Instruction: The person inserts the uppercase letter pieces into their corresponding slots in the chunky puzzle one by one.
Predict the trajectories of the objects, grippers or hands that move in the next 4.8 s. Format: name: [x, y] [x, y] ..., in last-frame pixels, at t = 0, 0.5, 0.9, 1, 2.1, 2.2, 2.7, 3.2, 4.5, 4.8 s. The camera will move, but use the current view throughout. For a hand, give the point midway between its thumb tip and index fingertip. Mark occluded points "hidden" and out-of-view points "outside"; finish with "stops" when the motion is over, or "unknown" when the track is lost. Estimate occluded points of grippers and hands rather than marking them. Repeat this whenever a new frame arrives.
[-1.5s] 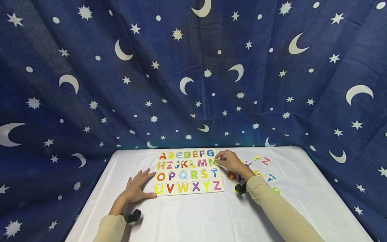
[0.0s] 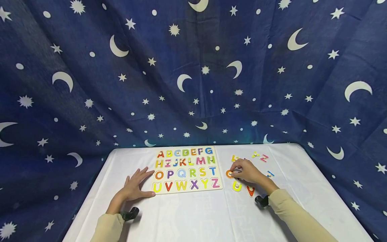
orange letter O piece: [229, 173] [229, 174] [229, 173] [229, 174] [195, 167] [191, 168] [174, 169] [161, 174] stops
right hand: [232, 175] [231, 175] [231, 175] [231, 175] [196, 168] [192, 169] [175, 170] [162, 175] [159, 175] [168, 171]

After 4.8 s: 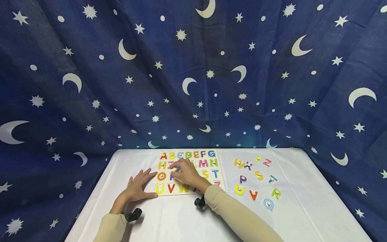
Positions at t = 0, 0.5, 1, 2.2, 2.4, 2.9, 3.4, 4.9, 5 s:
purple letter P piece: [242, 179] [242, 179] hidden [242, 178] [242, 179] [240, 176] [223, 167] [172, 175] [172, 175]
right hand: [171, 172] [199, 170] [234, 173] [245, 180] [246, 179] [243, 175] [225, 167] [174, 173] [174, 174]

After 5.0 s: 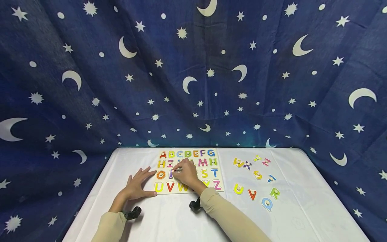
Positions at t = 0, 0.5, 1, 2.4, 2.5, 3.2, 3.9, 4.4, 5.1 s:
light blue letter Q piece: [267, 203] [267, 203] [267, 203] [267, 203] [267, 203] [268, 202] [267, 202] [265, 199] [226, 175]
right hand: [173, 173] [172, 175] [172, 175] [240, 181] [246, 184] [266, 202] [270, 204] [267, 200] [228, 176]

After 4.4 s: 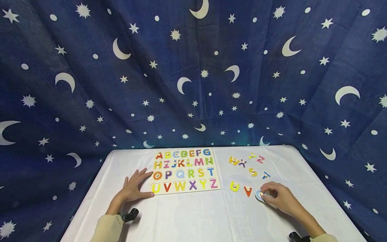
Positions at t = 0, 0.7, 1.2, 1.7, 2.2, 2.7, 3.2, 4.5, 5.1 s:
light blue letter Q piece: [260, 196] [222, 173] [197, 170] [181, 172] stops
right hand: [262, 196] [224, 174] [198, 171] [182, 172] [180, 174] [180, 175] [180, 175] [218, 165] [259, 177]

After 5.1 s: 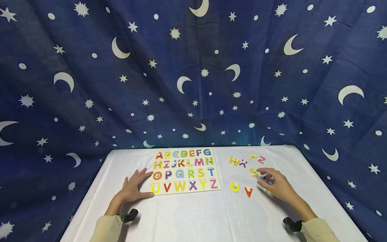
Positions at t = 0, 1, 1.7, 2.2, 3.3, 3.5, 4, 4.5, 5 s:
green letter R piece: [268, 190] [270, 190] [269, 190] [261, 176] [208, 166] [201, 169] [191, 171] stops
right hand: [259, 177] [273, 190] [272, 190] [264, 176] [209, 167] [203, 168] [192, 172] stops

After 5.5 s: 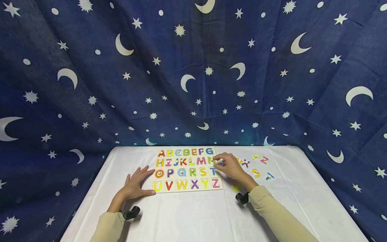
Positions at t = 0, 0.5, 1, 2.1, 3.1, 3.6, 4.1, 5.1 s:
yellow letter S piece: [256, 173] [256, 172] [256, 171] [250, 166] [213, 164] [203, 170] stops
right hand: [215, 164] [251, 168] [259, 173] [253, 168] [215, 166] [205, 170] stops

